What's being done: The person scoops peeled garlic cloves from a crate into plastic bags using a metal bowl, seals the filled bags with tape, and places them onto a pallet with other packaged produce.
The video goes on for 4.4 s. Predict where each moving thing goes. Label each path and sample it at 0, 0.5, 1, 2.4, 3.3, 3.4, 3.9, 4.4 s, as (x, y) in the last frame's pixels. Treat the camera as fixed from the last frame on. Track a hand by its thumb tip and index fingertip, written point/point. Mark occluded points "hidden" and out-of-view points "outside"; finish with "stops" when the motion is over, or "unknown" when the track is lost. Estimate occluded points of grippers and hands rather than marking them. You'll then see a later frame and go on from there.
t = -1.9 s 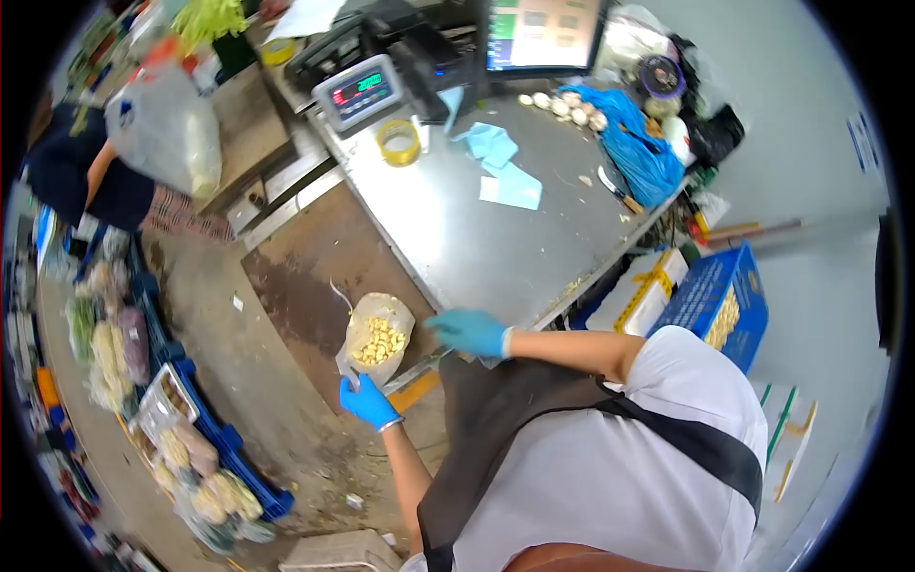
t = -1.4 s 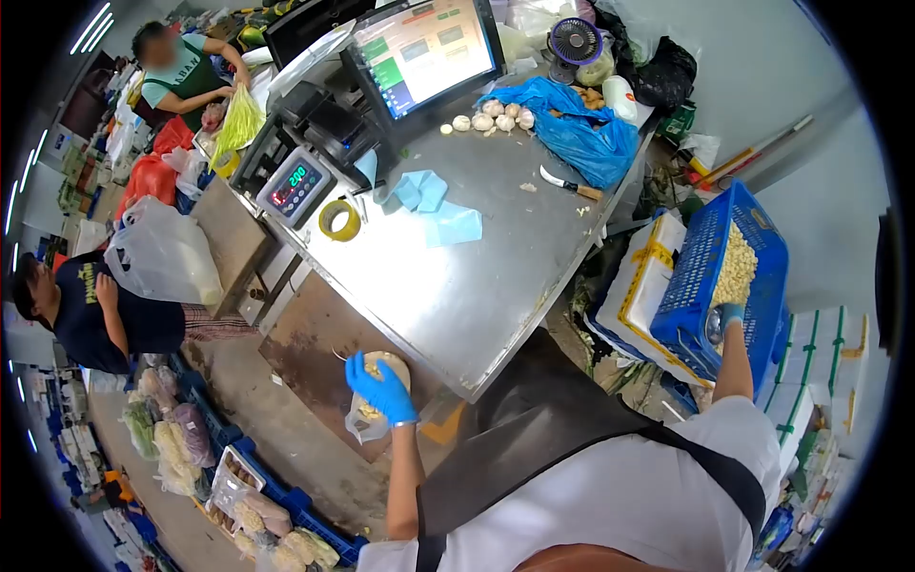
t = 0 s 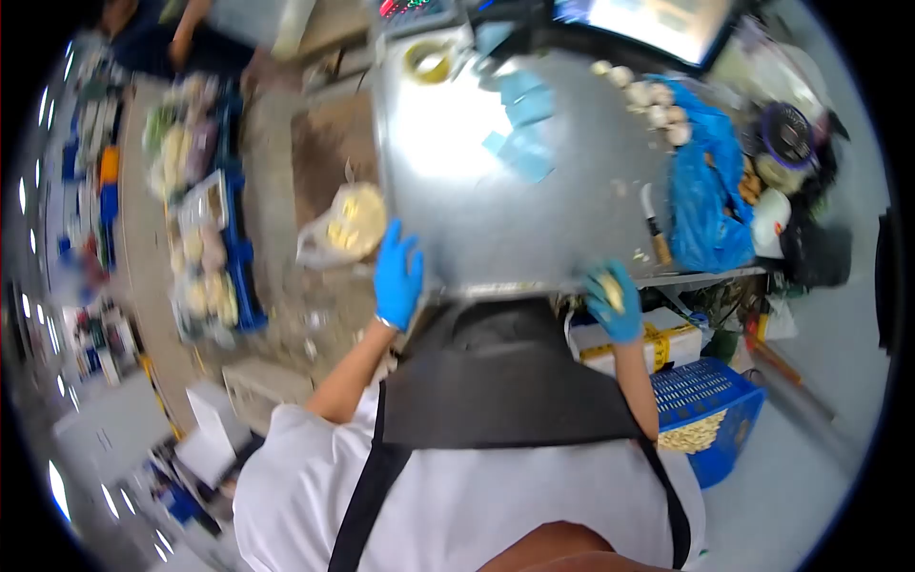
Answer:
clear plastic bag of peeled garlic: (347, 225) (344, 223) (347, 225) (390, 217) (462, 217) stops
handful of peeled garlic cloves: (612, 293) (327, 235) hidden hidden hidden hidden hidden hidden
left hand: (417, 252)/(412, 237) (312, 247)/(313, 251) (307, 256)/(308, 257) (275, 243)/(291, 197) (437, 260)/(436, 259) (427, 249)/(426, 254) (409, 233)/(417, 239) (446, 224)/(462, 192)
right hand: (616, 290)/(609, 269) (327, 222)/(322, 237) (331, 262)/(321, 264) (467, 185)/(482, 172) (496, 178)/(502, 179) (492, 175)/(495, 174) (499, 179)/(500, 183) (458, 207)/(458, 197)

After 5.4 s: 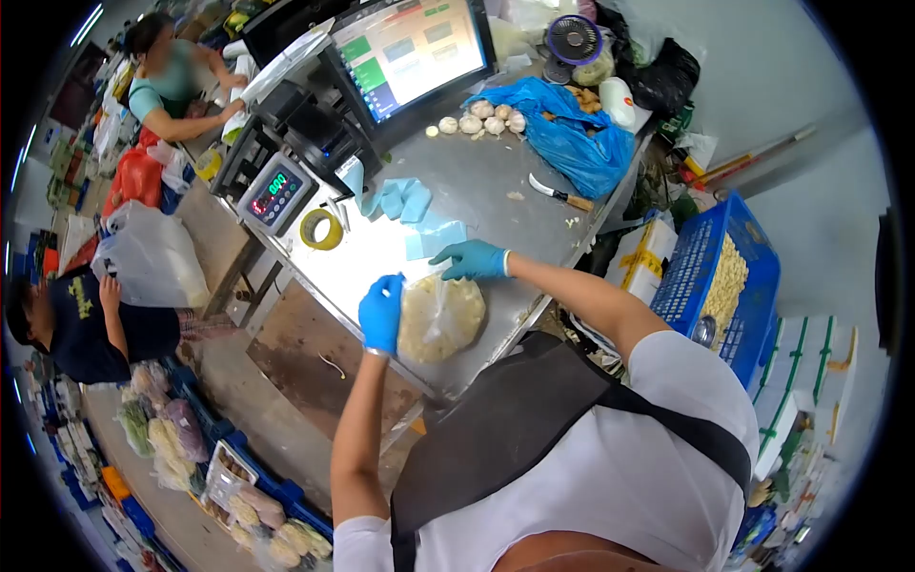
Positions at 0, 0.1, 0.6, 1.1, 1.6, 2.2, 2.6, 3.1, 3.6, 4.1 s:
clear plastic bag of peeled garlic: (439, 316) (436, 316) (436, 316) (436, 316) (430, 323) (423, 390) (387, 491) (320, 516) (170, 529) (163, 515)
white printed label sticker: hidden hidden (341, 169) (375, 226) (418, 294) (394, 395) hidden hidden hidden hidden
left hand: (399, 279)/(397, 283) (365, 237)/(364, 239) (349, 179)/(350, 173) (389, 229)/(370, 230) (462, 344)/(462, 332) (388, 441)/(400, 437) outside/(329, 567) outside outside outside
right hand: (448, 272)/(437, 264) (449, 236)/(438, 227) (349, 160)/(347, 159) (343, 159)/(346, 158) (445, 300)/(427, 302) (409, 402)/(382, 389) (365, 515)/(373, 510) (280, 540)/(292, 537) (159, 540)/(156, 533) (281, 508)/(283, 504)

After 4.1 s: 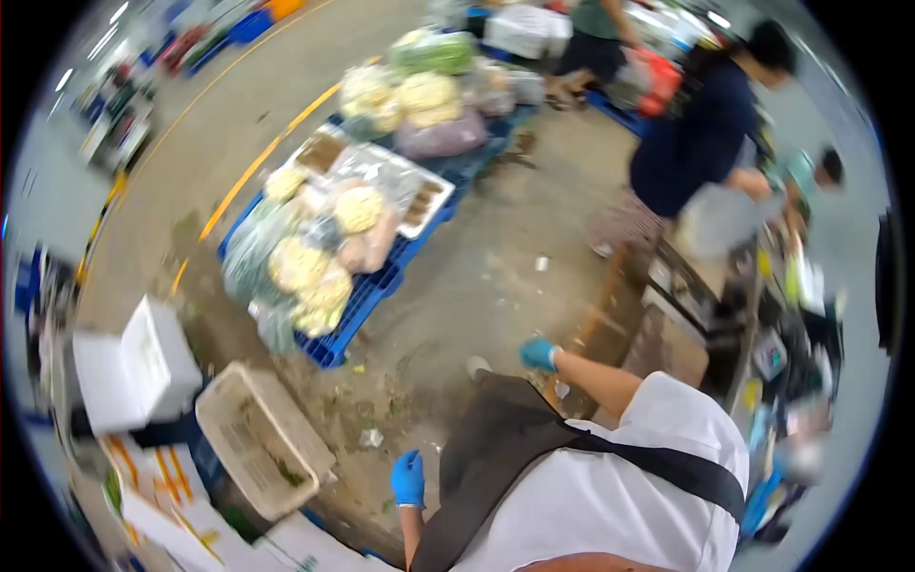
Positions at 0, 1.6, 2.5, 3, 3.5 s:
empty translucent plastic bag: hidden hidden (675, 545) outside outside
left hand: (419, 455)/(417, 451) (688, 531)/(688, 527) (708, 536)/(705, 532) outside outside
right hand: (517, 358)/(519, 359) (661, 552)/(659, 550) (663, 561)/(662, 560) outside outside

